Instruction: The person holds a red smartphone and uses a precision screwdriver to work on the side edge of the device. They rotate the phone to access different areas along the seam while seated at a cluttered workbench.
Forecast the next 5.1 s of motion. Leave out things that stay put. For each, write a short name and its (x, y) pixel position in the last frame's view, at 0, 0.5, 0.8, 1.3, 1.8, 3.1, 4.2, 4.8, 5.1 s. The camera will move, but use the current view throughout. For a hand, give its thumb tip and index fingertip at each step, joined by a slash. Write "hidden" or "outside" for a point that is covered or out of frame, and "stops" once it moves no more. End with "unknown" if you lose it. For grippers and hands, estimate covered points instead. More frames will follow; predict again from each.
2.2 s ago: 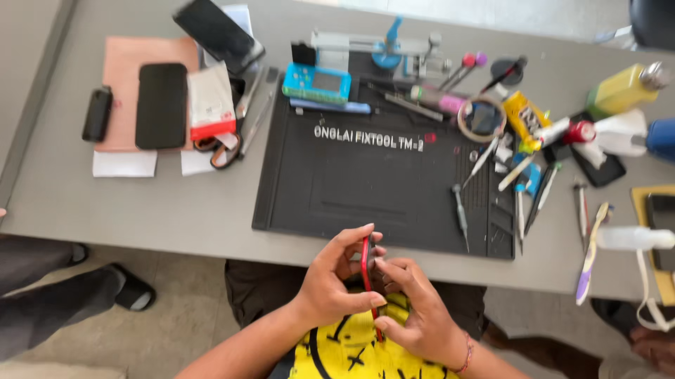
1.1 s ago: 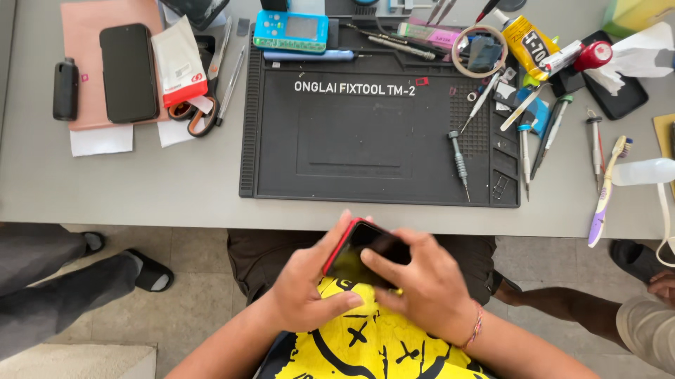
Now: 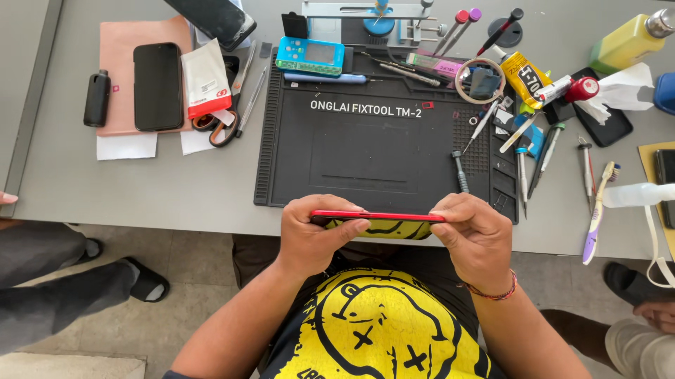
red smartphone: (377, 222) (396, 220) (393, 210) (384, 213) (360, 205) (313, 192) (310, 185) (361, 110) (362, 105)
left hand: (371, 224)/(359, 214) (386, 228)/(387, 216) (406, 225)/(394, 211) (405, 222)/(384, 212) (371, 201)/(356, 191) (321, 201)/(305, 151) (304, 190)/(316, 147) (390, 139)/(366, 67) (388, 130)/(368, 64)
right hand: (430, 221)/(435, 217) (441, 220)/(448, 212) (410, 217)/(421, 185) (411, 216)/(417, 214) (382, 229)/(389, 214) (369, 153)/(369, 157) (551, 105)/(552, 93) (549, 193)/(554, 190) (536, 194)/(544, 191)

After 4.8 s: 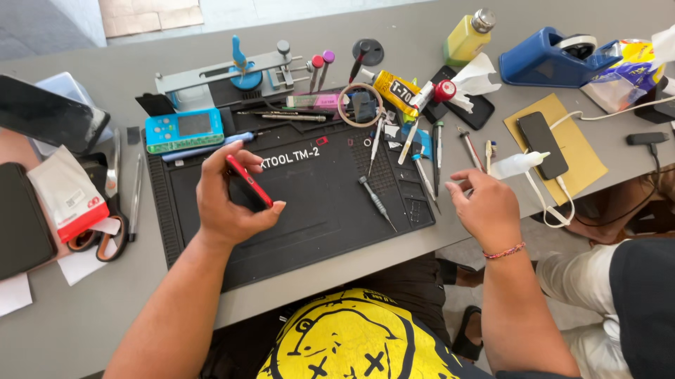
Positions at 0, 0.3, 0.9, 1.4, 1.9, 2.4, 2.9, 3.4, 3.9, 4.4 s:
red smartphone: (248, 184) (246, 181) (252, 177) (249, 177) (251, 179) (254, 179) (251, 180) (263, 191) stops
white precision screwdriver with black cap: (471, 153) (471, 153) (471, 153) (471, 153) (471, 153) (471, 153) (464, 143) (461, 121) (311, 138) (302, 145)
silver precision screwdriver with blue cap: (425, 181) (425, 181) (425, 181) (418, 171) (419, 169) stops
left hand: (289, 200)/(237, 142) (283, 194)/(236, 140) (287, 197)/(231, 145) (289, 199)/(227, 149) (285, 196)/(230, 151) (287, 198)/(235, 150) (288, 198)/(232, 150) (297, 213)/(249, 163) (294, 216)/(253, 165) (294, 214)/(255, 164)
right hand: (451, 187)/(454, 182) (440, 192)/(447, 185) (446, 176)/(452, 173) (421, 184)/(427, 181) (422, 179)/(427, 181) (434, 171)/(440, 172) (466, 152)/(471, 149) (453, 121)/(463, 125) (311, 147)/(314, 140) (314, 147)/(309, 142)

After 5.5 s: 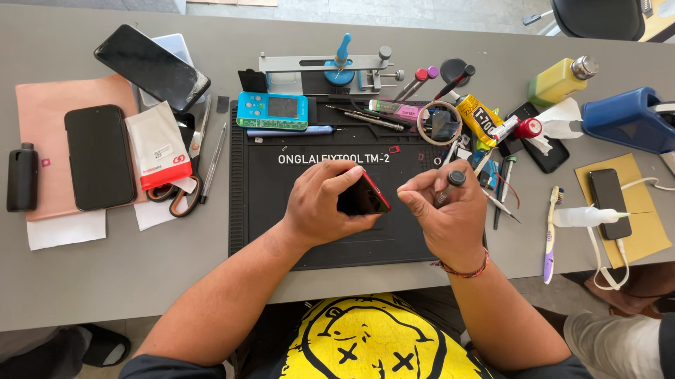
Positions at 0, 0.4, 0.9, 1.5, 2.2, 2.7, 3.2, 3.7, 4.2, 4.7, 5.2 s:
red smartphone: (364, 195) (366, 197) (363, 198) (364, 198) (365, 200) (365, 199) (365, 199) (365, 199) (364, 198) (359, 195) (348, 189)
white precision screwdriver with black cap: (449, 187) (428, 218) (421, 229) (417, 232) (443, 220) (440, 221) (437, 223) (440, 221) (431, 222) (450, 202) (445, 168)
left hand: (379, 201)/(362, 166) (382, 205)/(367, 173) (380, 205)/(374, 177) (380, 205)/(377, 183) (382, 205)/(376, 182) (383, 207)/(375, 183) (383, 207)/(375, 184) (381, 205)/(377, 184) (381, 203)/(374, 180) (381, 203)/(355, 169) (365, 197)/(345, 174)
right hand: (404, 191)/(437, 190) (394, 192)/(423, 216) (392, 199)/(422, 226) (394, 200)/(419, 227) (397, 199)/(429, 226) (395, 198)/(428, 226) (393, 200)/(425, 229) (392, 198)/(425, 227) (387, 206)/(411, 231) (441, 173)/(427, 180) (422, 171)/(480, 125)

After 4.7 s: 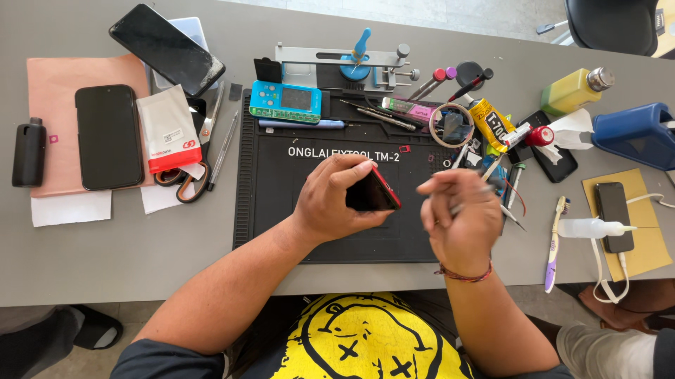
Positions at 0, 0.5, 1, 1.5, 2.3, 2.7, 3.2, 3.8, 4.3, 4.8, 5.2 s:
red smartphone: (372, 191) (361, 184) (361, 193) (361, 193) (364, 192) (363, 192) (364, 190) (359, 185) (359, 186) (367, 187) (366, 191)
white precision screwdriver with black cap: (464, 203) (462, 168) (451, 174) (450, 178) (423, 180) (424, 179) (435, 174) (449, 124) (433, 131) (456, 145) (450, 164)
left hand: (392, 200)/(371, 164) (379, 193)/(359, 168) (377, 201)/(366, 184) (378, 200)/(366, 183) (377, 196)/(367, 183) (377, 197)/(364, 182) (374, 192)/(361, 179) (370, 182)/(361, 170) (369, 181)/(359, 169) (374, 181)/(372, 166) (374, 189)/(375, 172)
right hand: (455, 173)/(439, 179) (437, 170)/(499, 127) (430, 178)/(511, 148) (420, 182)/(503, 159) (439, 184)/(452, 156) (408, 183)/(446, 162) (437, 183)/(441, 155) (439, 129)/(463, 101) (428, 130)/(451, 111) (454, 143)/(506, 118) (443, 161)/(499, 138)

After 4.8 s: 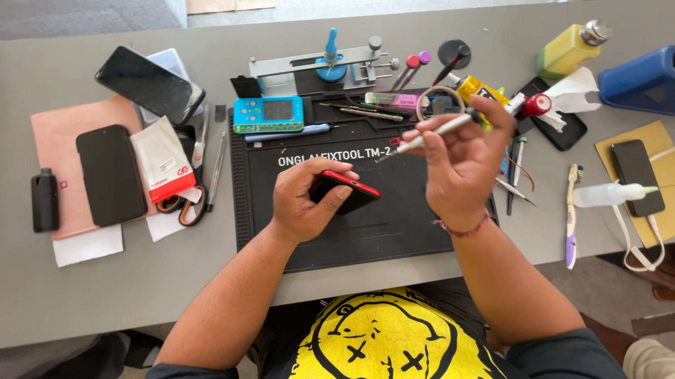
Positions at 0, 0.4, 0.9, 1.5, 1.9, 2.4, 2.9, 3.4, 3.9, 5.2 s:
white precision screwdriver with black cap: (432, 134) (423, 156) (417, 158) (415, 157) (428, 159) (416, 163) (418, 177) stops
left hand: (351, 184)/(349, 168) (352, 192)/(351, 175) (353, 190)/(350, 175) (352, 191)/(350, 170) (351, 189)/(346, 181) (362, 195)/(357, 187) (360, 192)/(357, 189) (361, 192)/(357, 188) (361, 192)/(357, 188) (348, 194)/(344, 172)
right hand: (430, 132)/(478, 98) (416, 153)/(468, 122) (409, 153)/(461, 127) (411, 154)/(458, 131) (426, 153)/(478, 129) (409, 157)/(457, 131) (409, 175)/(461, 157) (412, 180)/(459, 164) (411, 176)/(460, 163) (415, 176)/(467, 168)

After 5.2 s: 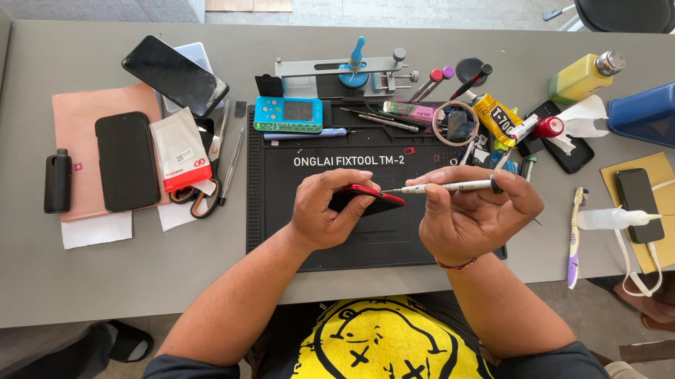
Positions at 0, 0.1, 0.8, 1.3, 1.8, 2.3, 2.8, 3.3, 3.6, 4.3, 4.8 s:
white precision screwdriver with black cap: (445, 187) (444, 187) (445, 187) (446, 185) (443, 188) (442, 189) (439, 190) (438, 186) (453, 180) (430, 170) (441, 182)
left hand: (370, 197)/(367, 176) (370, 196)/(367, 177) (371, 198)/(367, 180) (371, 198)/(368, 180) (371, 198)/(367, 180) (370, 198)/(367, 180) (371, 199)/(368, 181) (372, 200)/(367, 180) (372, 197)/(368, 187) (383, 205)/(377, 197) (377, 202)/(369, 201)
right hand: (441, 184)/(497, 179) (440, 186)/(496, 181) (438, 182)/(493, 176) (440, 182)/(497, 174) (437, 186)/(493, 179) (434, 187)/(491, 181) (426, 201)/(484, 188) (429, 189)/(483, 179) (452, 178)/(508, 166) (428, 157)/(466, 136) (436, 176)/(485, 159)

